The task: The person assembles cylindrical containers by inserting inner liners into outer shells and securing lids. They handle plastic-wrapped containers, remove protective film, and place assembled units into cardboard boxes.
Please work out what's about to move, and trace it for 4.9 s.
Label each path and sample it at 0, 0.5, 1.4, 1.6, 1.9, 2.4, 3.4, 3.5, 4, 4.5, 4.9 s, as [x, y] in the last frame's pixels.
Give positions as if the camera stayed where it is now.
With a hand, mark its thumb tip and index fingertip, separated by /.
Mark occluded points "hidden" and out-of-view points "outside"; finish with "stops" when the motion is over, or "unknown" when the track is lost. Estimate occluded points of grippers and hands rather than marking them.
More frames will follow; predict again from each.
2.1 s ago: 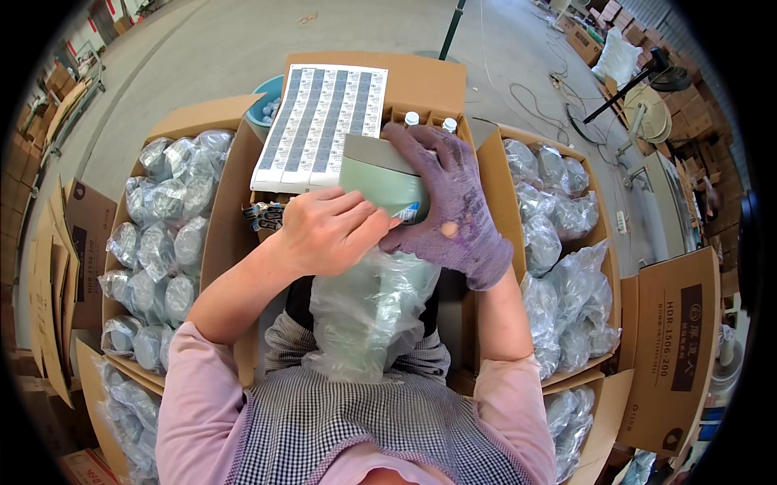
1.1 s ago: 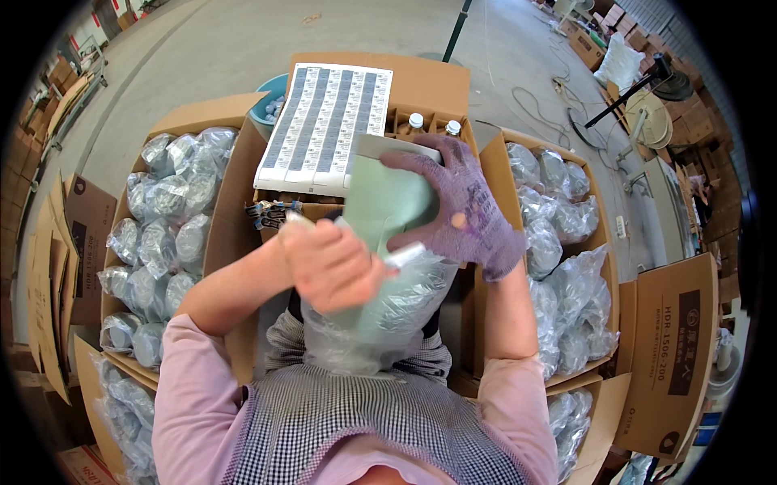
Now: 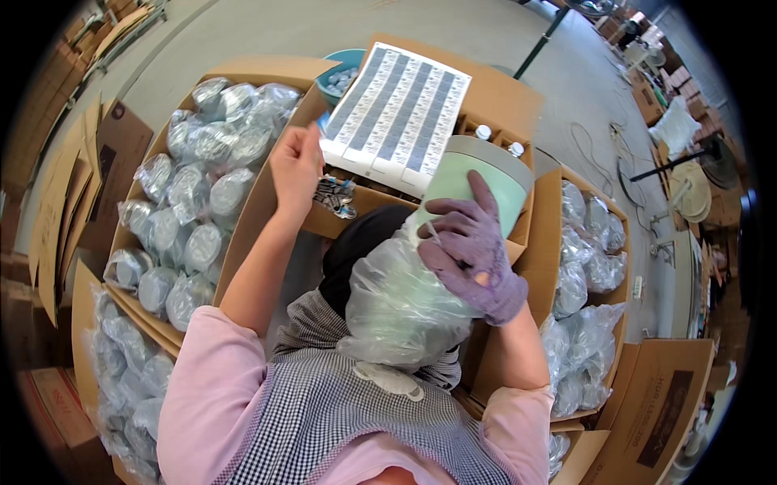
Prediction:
mint green thermos shell: [439, 249] [443, 248] [442, 267] [442, 267] [442, 267] [456, 247] [434, 263] [453, 267] [447, 248] [478, 268] [478, 268]
gray round screw cap: [492, 158] [499, 158] [509, 163] [509, 163] [509, 163] [500, 160] [500, 195] [520, 209] [495, 168] [532, 182] [532, 182]
clear plastic bag: [407, 297] [409, 304] [415, 308] [415, 308] [415, 308] [432, 287] [410, 305] [414, 299] [425, 296] stops
small blue sticker: [323, 122] [324, 182] [312, 182] [316, 183] hidden hidden hidden hidden hidden hidden hidden
left hand: [315, 134]/[316, 154] [335, 186]/[324, 191] [333, 188]/[329, 192] [329, 191]/[326, 194] [301, 181]/[304, 185] [350, 158]/[350, 150] [425, 236]/[442, 217] [428, 246]/[441, 225] [431, 327]/[434, 262] [405, 172]/[405, 155] [410, 175]/[411, 150]
right hand: [429, 250]/[431, 247] [435, 267]/[433, 243] [366, 192]/[352, 188] [368, 197]/[346, 189] [356, 201]/[356, 192] [461, 143]/[459, 135] [560, 208]/[535, 213] [579, 223]/[547, 228] [588, 181]/[540, 160] [453, 172]/[463, 156] [425, 167]/[433, 144]

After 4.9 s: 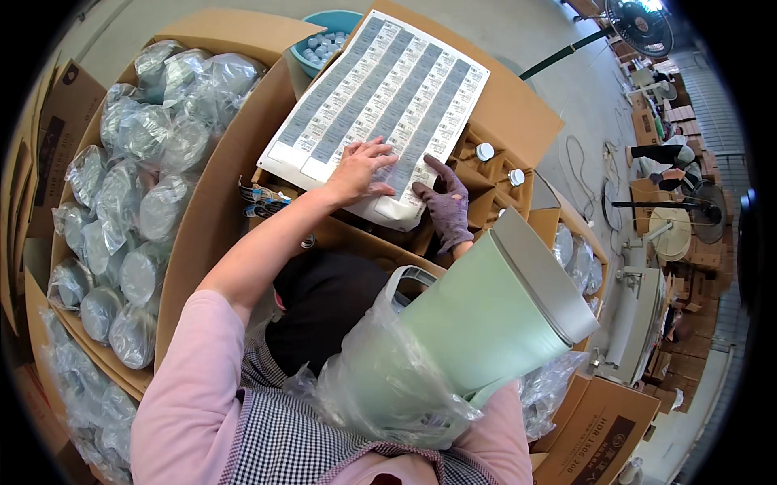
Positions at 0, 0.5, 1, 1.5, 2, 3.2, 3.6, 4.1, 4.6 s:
mint green thermos shell: [452, 337] [452, 337] [452, 337] [452, 337] [452, 337] [439, 343] [431, 349] [434, 357] [426, 351]
gray round screw cap: [545, 274] [545, 274] [545, 274] [545, 274] [545, 274] [511, 243] [505, 245] [517, 266] [509, 258]
sheet of labels: [379, 116] [374, 113] [375, 114] [387, 111] [387, 111] [405, 114] stops
gray and white barcode label: hidden hidden hidden hidden hidden [473, 293] [505, 340] [500, 340] [493, 330]
left hand: [391, 193]/[398, 160] [395, 186]/[402, 149] [402, 188]/[406, 153] [306, 117]/[308, 96] [393, 167]/[399, 147] [438, 270]/[434, 255] [496, 324]/[491, 318] [491, 323]/[493, 321] [483, 327]/[481, 293]
right hand: [412, 189]/[428, 159] [408, 187]/[421, 155] [408, 185]/[425, 153] [429, 185]/[442, 158] [421, 186]/[430, 171] [570, 280]/[553, 244] [529, 283]/[539, 248] [513, 361]/[529, 273] [509, 356]/[526, 265]

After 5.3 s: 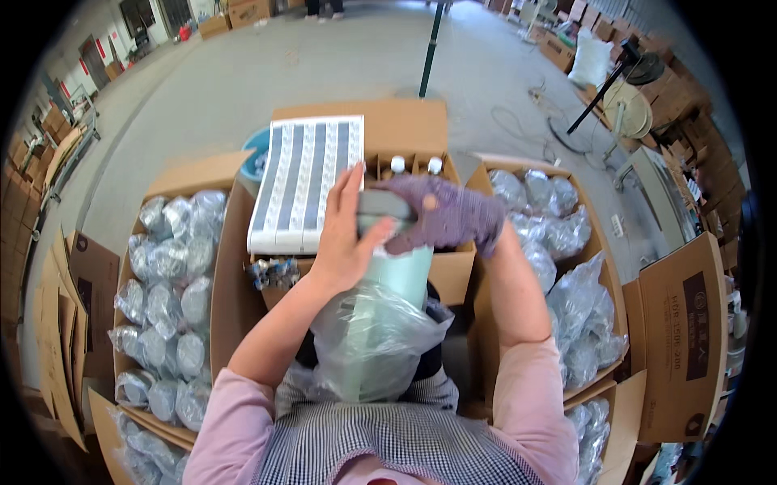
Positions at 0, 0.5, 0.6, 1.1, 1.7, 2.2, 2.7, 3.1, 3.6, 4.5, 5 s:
mint green thermos shell: [381, 301] [380, 296] [384, 294] [368, 323] [379, 279] [380, 264] stops
gray round screw cap: [386, 209] [388, 206] [393, 206] [373, 240] [386, 193] [366, 150] [381, 162] [385, 171] [339, 193] [357, 179] [371, 169]
clear plastic bag: [379, 342] [375, 342] [378, 340] [364, 387] [385, 336] [376, 329] stops
silver glass liner: hidden hidden hidden hidden hidden hidden [442, 191] [442, 191] [436, 209] [407, 149] [388, 218]
left hand: [375, 219]/[354, 174] [363, 225]/[338, 186] [351, 256]/[327, 218] [327, 248]/[343, 247] [326, 203]/[356, 165] [312, 141]/[351, 145] [373, 198]/[372, 164] [381, 206]/[385, 174] [325, 198]/[318, 174] [344, 160]/[376, 162] [356, 173]/[368, 179]
right hand: [394, 250]/[378, 195] [418, 263]/[375, 189] [428, 265]/[385, 190] [423, 195]/[389, 224] [441, 169]/[403, 156] [425, 124]/[404, 118] [386, 168]/[381, 145] [380, 190]/[378, 166] [429, 207]/[437, 193] [428, 111]/[431, 78] [399, 218]/[376, 204]

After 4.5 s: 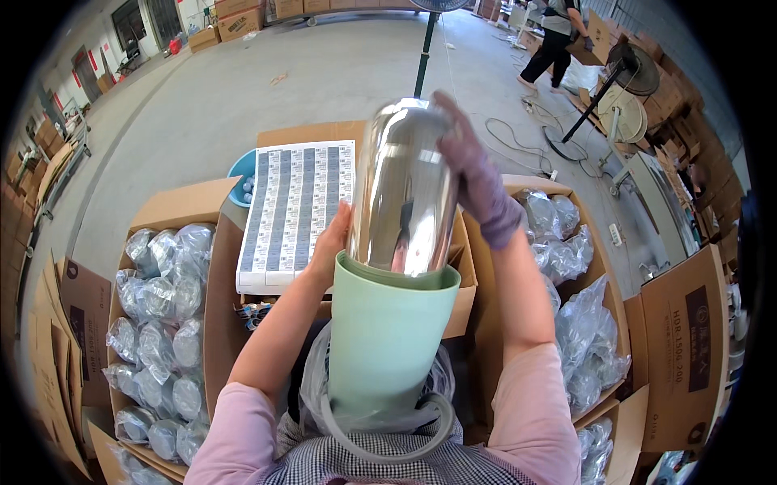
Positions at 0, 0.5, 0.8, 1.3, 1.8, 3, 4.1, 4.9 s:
mint green thermos shell: [386, 337] [386, 337] [386, 337] [386, 337] [386, 337] [376, 362] [384, 351] [373, 344]
gray round screw cap: [346, 221] [364, 212] [352, 210] [327, 198] [319, 195] [382, 283] [394, 268] [371, 259]
silver glass liner: [406, 192] [386, 273] [382, 276] [380, 295] [370, 301] hidden hidden hidden
left hand: [333, 199]/[369, 198] [348, 219]/[361, 223] [342, 230]/[341, 216] [314, 233]/[299, 197] [311, 237]/[285, 188] [337, 280]/[361, 273] [364, 275]/[380, 258] [305, 266]/[335, 270]
right hand: [433, 151]/[433, 104] [399, 277]/[372, 260] [389, 288]/[361, 265] [380, 315]/[357, 278] [365, 315]/[370, 286] [435, 228]/[387, 244] [436, 257]/[400, 212] [361, 294]/[360, 271]

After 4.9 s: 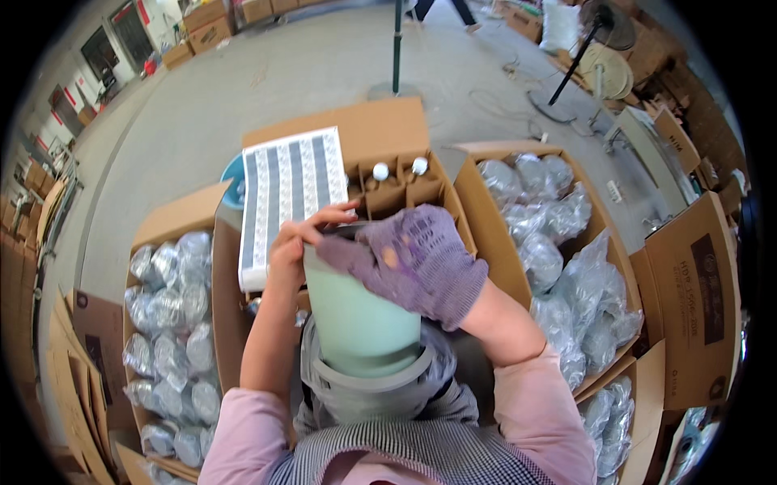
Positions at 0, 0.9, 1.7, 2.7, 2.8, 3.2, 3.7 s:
mint green thermos shell: [364, 318] [400, 391] [398, 427] [585, 230] [578, 223] [571, 227] [535, 242]
gray round screw cap: [352, 236] [421, 339] hidden hidden hidden hidden hidden
clear plastic bag: [376, 388] [392, 418] [397, 417] [584, 226] [576, 216] [574, 224] [536, 241]
left hand: [290, 251]/[321, 253] [354, 299]/[378, 304] [222, 206]/[228, 138] [577, 213]/[573, 195] [579, 218]/[582, 211] [559, 274]/[555, 273] [518, 285]/[514, 284]
right hand: [347, 271]/[344, 250] [411, 341]/[416, 301] [315, 410]/[327, 320] [570, 277]/[580, 263] [547, 276]/[550, 265] [513, 273]/[512, 266] [500, 293]/[497, 289]

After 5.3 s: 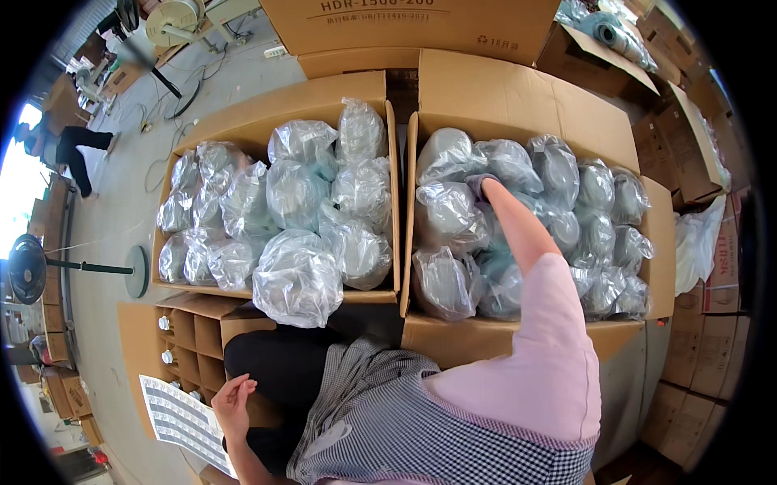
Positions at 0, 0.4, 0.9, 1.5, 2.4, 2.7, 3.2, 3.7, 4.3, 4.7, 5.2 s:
plastic-wrapped thermos: [448, 155] [448, 155] [446, 155] [454, 164] [453, 157] [451, 154] [451, 154] [451, 154] [451, 154] [451, 154] [456, 170]
plastic-wrapped thermos: [450, 216] [455, 215] [456, 217] [456, 217] [456, 217] [456, 217] [456, 217] [454, 214] [448, 224] [458, 229] [461, 232]
left hand: [245, 379]/[248, 373] [249, 384]/[253, 378] [255, 392]/[255, 386] [259, 410]/[259, 405] [252, 390]/[250, 383] [340, 312]/[336, 284] [303, 270]/[303, 236] [336, 285]/[335, 285] [438, 250]/[437, 199] [472, 275]/[472, 226] [471, 282]/[475, 234]
right hand: [472, 195]/[472, 193] [467, 194]/[466, 190] [435, 134]/[442, 132] [441, 152]/[439, 147] [438, 137]/[439, 128] [470, 171]/[470, 157] [464, 194]/[467, 173] [485, 184]/[484, 171] [428, 218]/[430, 208] [483, 158]/[480, 148] [456, 135]/[459, 136]

